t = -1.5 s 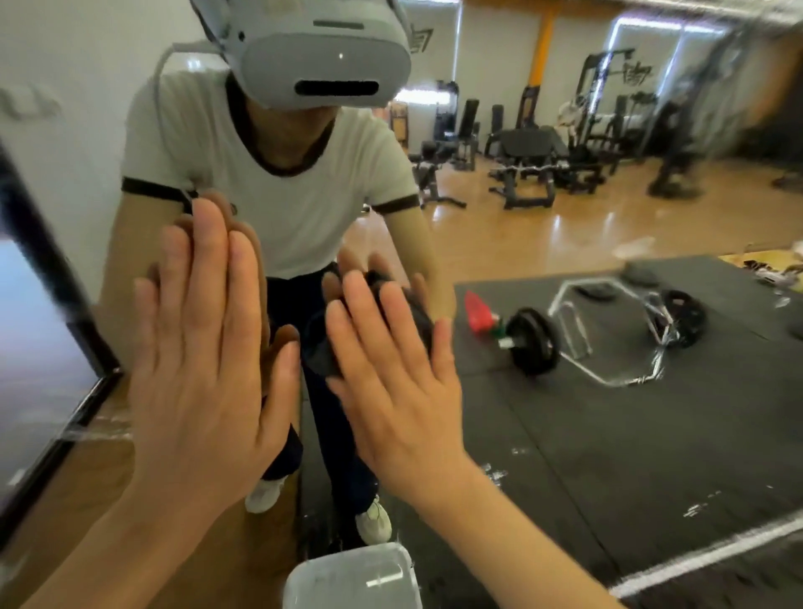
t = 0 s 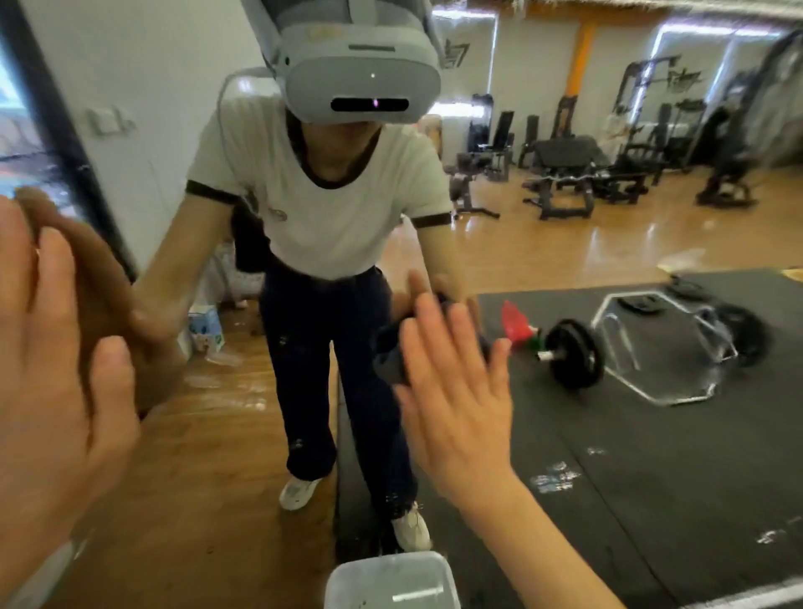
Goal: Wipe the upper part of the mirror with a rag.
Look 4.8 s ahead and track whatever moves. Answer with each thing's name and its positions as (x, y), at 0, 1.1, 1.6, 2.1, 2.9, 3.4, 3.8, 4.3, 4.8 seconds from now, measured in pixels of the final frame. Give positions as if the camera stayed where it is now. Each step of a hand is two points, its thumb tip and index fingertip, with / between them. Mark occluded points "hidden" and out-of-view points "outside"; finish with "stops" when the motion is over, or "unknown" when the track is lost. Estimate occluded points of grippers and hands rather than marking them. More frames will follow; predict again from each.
dark folded rag: hidden hidden (440, 246) (327, 306) (256, 380) (265, 377) (270, 376) (277, 374) (74, 396)

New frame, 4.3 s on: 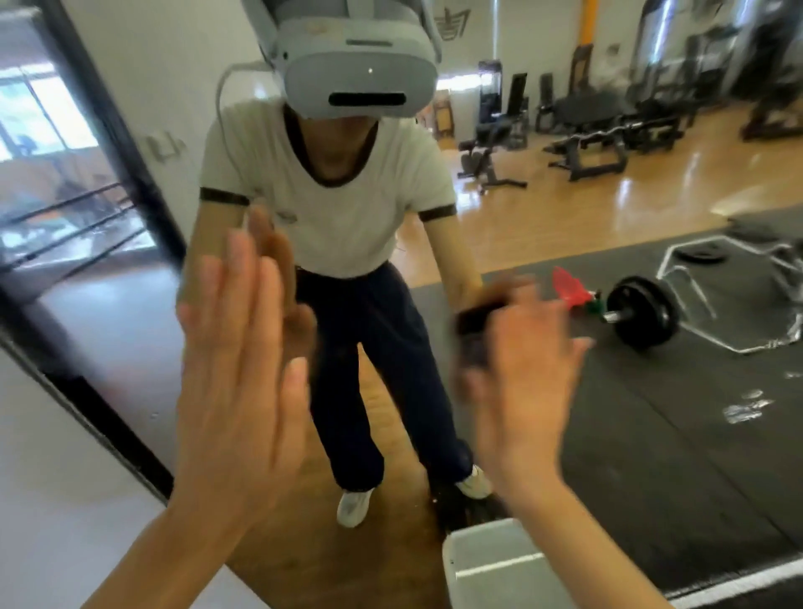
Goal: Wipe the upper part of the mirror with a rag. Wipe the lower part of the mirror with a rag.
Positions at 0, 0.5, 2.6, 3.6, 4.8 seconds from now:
dark folded rag: (498, 329) (381, 354) (142, 283) (202, 404) (143, 435)
left hand: (287, 346)/(251, 258) (200, 350)/(140, 272) (63, 382)/outside (52, 375)/outside (35, 413)/outside
right hand: (489, 346)/(507, 294) (365, 378)/(366, 316) (147, 309)/(137, 210) (198, 426)/(180, 375) (163, 448)/(77, 428)

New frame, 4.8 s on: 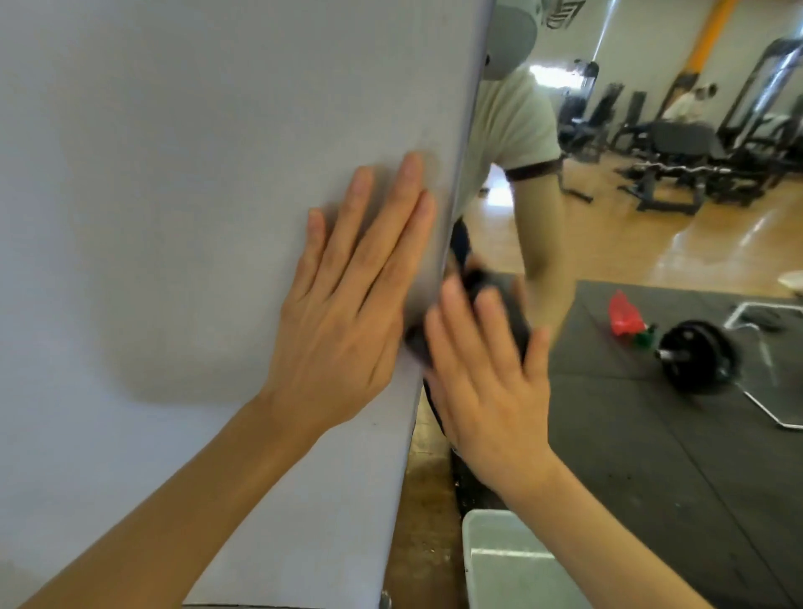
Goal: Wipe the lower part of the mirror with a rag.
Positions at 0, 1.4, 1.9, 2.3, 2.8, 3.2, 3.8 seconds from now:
dark folded rag: (470, 324) (458, 423) (540, 423) (581, 399) (726, 357) (638, 380) (767, 420)
left hand: (386, 267)/(404, 182) (398, 321)/(420, 256) (463, 366)/(474, 303) (493, 393)/(529, 339) (511, 389)/(521, 334) (501, 383)/(521, 331) (515, 384)/(507, 323)
right hand: (446, 344)/(448, 295) (443, 436)/(428, 413) (523, 438)/(513, 411) (544, 407)/(572, 374) (729, 357)/(779, 300) (608, 393)/(660, 344) (757, 415)/outside

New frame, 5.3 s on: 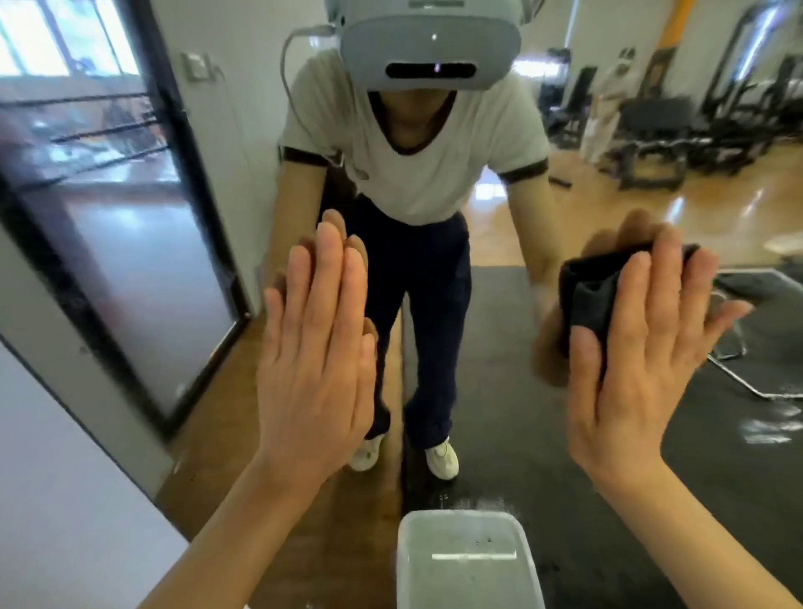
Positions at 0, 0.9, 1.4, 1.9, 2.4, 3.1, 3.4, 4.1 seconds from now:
dark folded rag: (617, 296) (536, 316) (612, 303) (646, 289) (668, 321) outside outside outside
left hand: (360, 325)/(343, 247) (366, 324)/(341, 248) (370, 323)/(328, 240) (526, 336)/(558, 250) (547, 331)/(589, 242) (750, 327)/(771, 241) (734, 321)/(754, 238) (746, 353)/outside
right hand: (601, 307)/(657, 239) (512, 339)/(536, 273) (596, 307)/(658, 228) (617, 309)/(677, 226) (622, 349)/(671, 292) outside (781, 307)/outside outside

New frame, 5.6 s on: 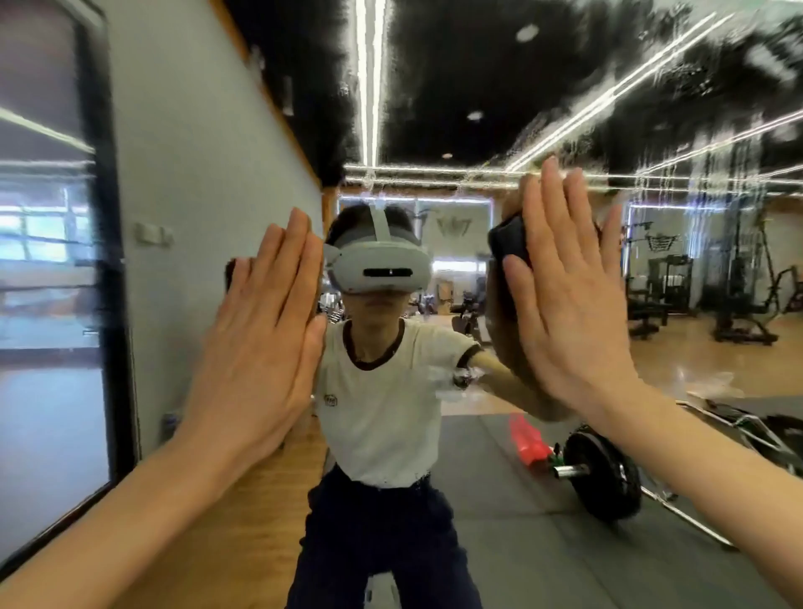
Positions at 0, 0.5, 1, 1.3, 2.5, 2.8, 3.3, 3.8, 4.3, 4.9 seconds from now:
dark folded rag: (533, 246) (449, 257) (349, 303) (531, 320) (483, 331) (493, 368) (491, 334) (499, 400) (456, 390) (481, 372)
left hand: (317, 306)/(306, 225) (318, 311)/(309, 225) (282, 334)/(261, 250) (280, 333)/(257, 249) (237, 342)/(206, 258) (232, 343)/(200, 257) (234, 343)/(198, 257) (231, 345)/(201, 259) (244, 341)/(212, 262) (240, 344)/(211, 265)
right hand: (518, 245)/(541, 173) (426, 266)/(465, 195) (324, 320)/(338, 240) (515, 326)/(561, 266) (444, 329)/(444, 308) (453, 360)/(457, 348) (455, 316)/(463, 292) (457, 385)/(462, 356) (439, 408)/(437, 344) (443, 380)/(484, 315)

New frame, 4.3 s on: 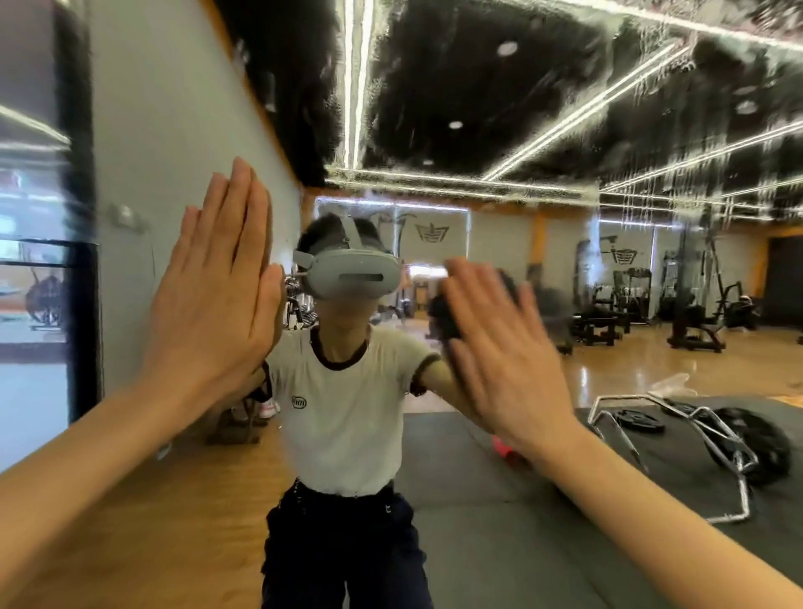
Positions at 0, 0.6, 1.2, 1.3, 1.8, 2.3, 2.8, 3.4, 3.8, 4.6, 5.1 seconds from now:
dark folded rag: (474, 310) (498, 291) (389, 222) (326, 205) (286, 149) (316, 110) (425, 99) (410, 122) (577, 219) (338, 275) (327, 307)
left hand: (276, 263)/(253, 181) (274, 263)/(253, 184) (269, 250)/(247, 165) (248, 216)/(223, 125) (225, 196)/(193, 110) (226, 199)/(197, 110) (223, 201)/(195, 110) (224, 199)/(195, 110) (220, 200)/(192, 109) (224, 202)/(192, 107) (147, 289)/(122, 203)
right hand: (458, 328)/(457, 269) (464, 298)/(502, 240) (358, 243)/(373, 172) (308, 240)/(300, 167) (263, 180)/(261, 100) (299, 128)/(305, 52) (411, 108)/(438, 56) (397, 139)/(421, 77) (566, 220)/(611, 177) (310, 299)/(321, 233) (320, 335)/(312, 260)

